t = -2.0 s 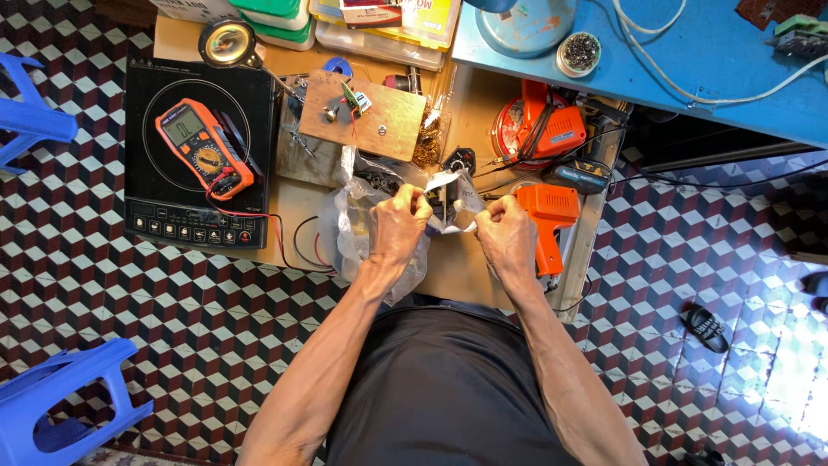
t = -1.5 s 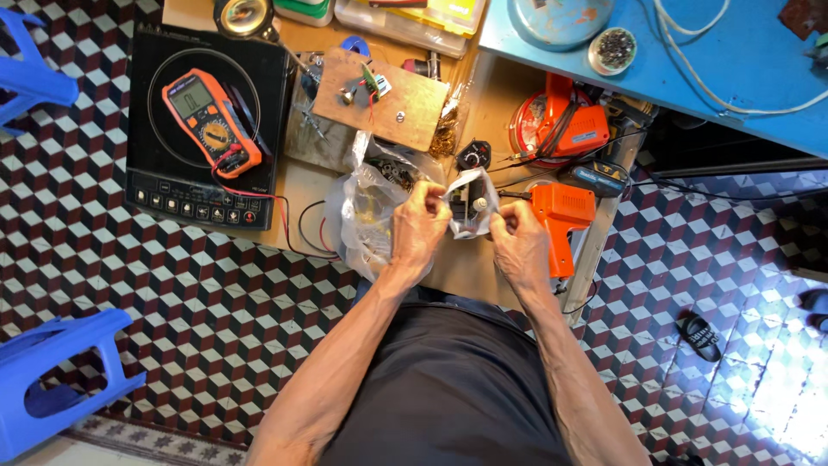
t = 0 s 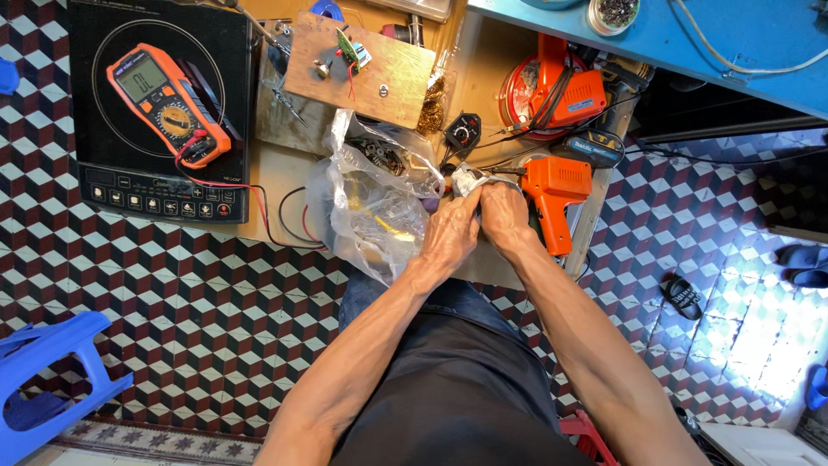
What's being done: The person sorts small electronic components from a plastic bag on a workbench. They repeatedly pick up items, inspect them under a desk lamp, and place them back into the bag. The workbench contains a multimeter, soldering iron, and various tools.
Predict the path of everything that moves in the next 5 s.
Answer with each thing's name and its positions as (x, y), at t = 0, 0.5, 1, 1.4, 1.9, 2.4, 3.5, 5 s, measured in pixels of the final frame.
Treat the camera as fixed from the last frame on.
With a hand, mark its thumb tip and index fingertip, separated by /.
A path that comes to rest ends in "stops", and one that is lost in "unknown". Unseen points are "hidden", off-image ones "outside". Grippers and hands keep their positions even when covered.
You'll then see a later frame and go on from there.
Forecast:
small white printed plastic bag: (471, 189) (475, 192) (485, 194) (492, 196) (484, 193) (447, 198) stops
small potentiometer with white knob: hidden hidden (528, 202) (532, 197) (528, 134) (489, 34) outside outside
left hand: (471, 219)/(478, 186) (472, 214)/(477, 179) (478, 210)/(479, 179) (485, 211)/(489, 180) (489, 217)/(488, 195) (461, 40)/(478, 31) outside (485, 1)/outside
right hand: (486, 201)/(487, 199) (503, 214)/(507, 205) (548, 205)/(529, 201) (556, 200)/(537, 201) (557, 140)/(535, 118) (489, 41)/outside (508, 13)/outside (491, 38)/(497, 11)

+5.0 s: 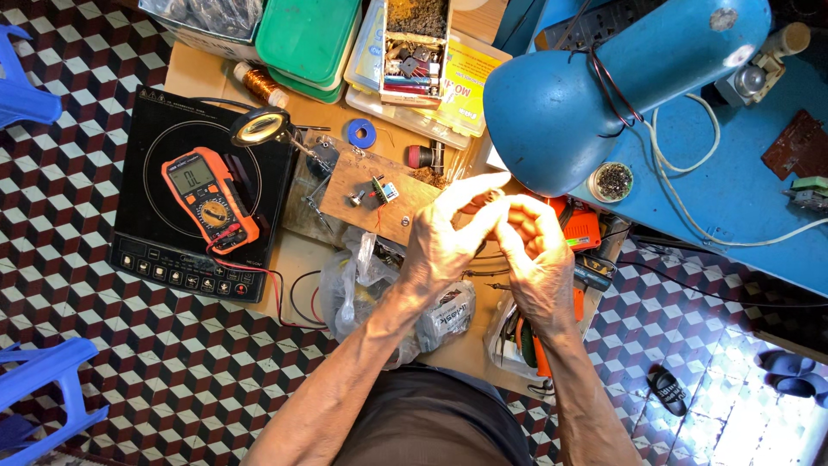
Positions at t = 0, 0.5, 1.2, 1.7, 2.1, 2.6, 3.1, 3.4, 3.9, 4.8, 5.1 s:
small potentiometer with white knob: (495, 198) (500, 203) (497, 200) (502, 196) (506, 205) (511, 211) (513, 214) (516, 217) (512, 218) hidden hidden
left hand: (499, 210)/(498, 176) (486, 199)/(504, 186) (484, 195)/(495, 186) (492, 208)/(500, 188) (509, 223)/(505, 195) (510, 226)/(504, 200) (513, 227)/(507, 200) (515, 234)/(505, 197) (500, 234)/(500, 206) (420, 322)/(422, 312) (423, 319)/(424, 307)
right hand: (501, 225)/(508, 202) (525, 210)/(517, 202) (509, 220)/(515, 201) (521, 216)/(508, 202) (528, 221)/(505, 196) (522, 223)/(495, 204) (527, 221)/(506, 207) (527, 222)/(513, 203) (535, 220)/(533, 200) (438, 337)/(450, 333) (425, 333)/(449, 327)

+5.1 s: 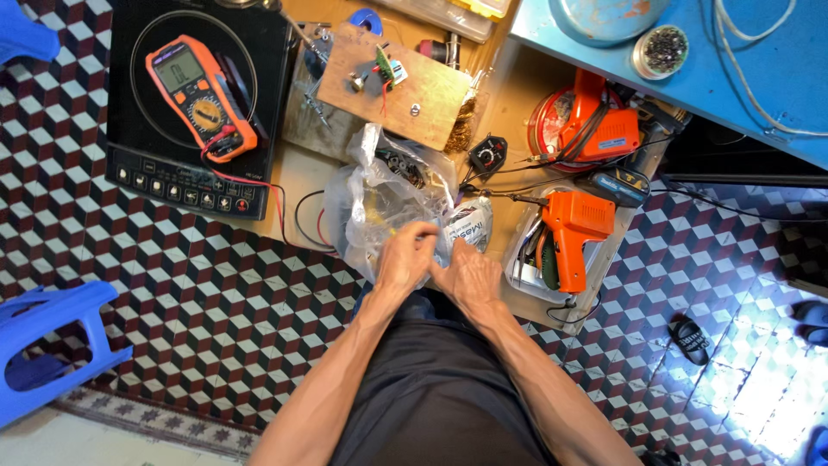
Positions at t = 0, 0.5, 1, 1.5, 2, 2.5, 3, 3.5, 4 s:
small white printed plastic bag: (466, 228) (468, 225) (474, 225) (478, 221) (490, 220) (498, 222) (501, 222) (499, 223) (515, 239)
small potentiometer with white knob: hidden hidden hidden (519, 234) (523, 238) (532, 240) (530, 238) (528, 242) (550, 250)
green circuit board: hidden hidden hidden hidden hidden (488, 221) (490, 219) (502, 222) (494, 189)
left hand: (429, 239)/(430, 228) (440, 236)/(434, 236) (459, 237)/(456, 221) (443, 223)/(451, 212) (472, 228)/(465, 214) (481, 228)/(482, 213) (486, 240)/(486, 229) (486, 238)/(486, 230) (468, 198)/(471, 196)
right hand: (431, 257)/(458, 253) (441, 248)/(466, 244) (487, 233)/(485, 236) (512, 229)/(514, 236) (513, 231)/(514, 240) (521, 232)/(521, 243) (519, 228)/(518, 241) (515, 230)/(515, 243) (527, 234)/(541, 211)

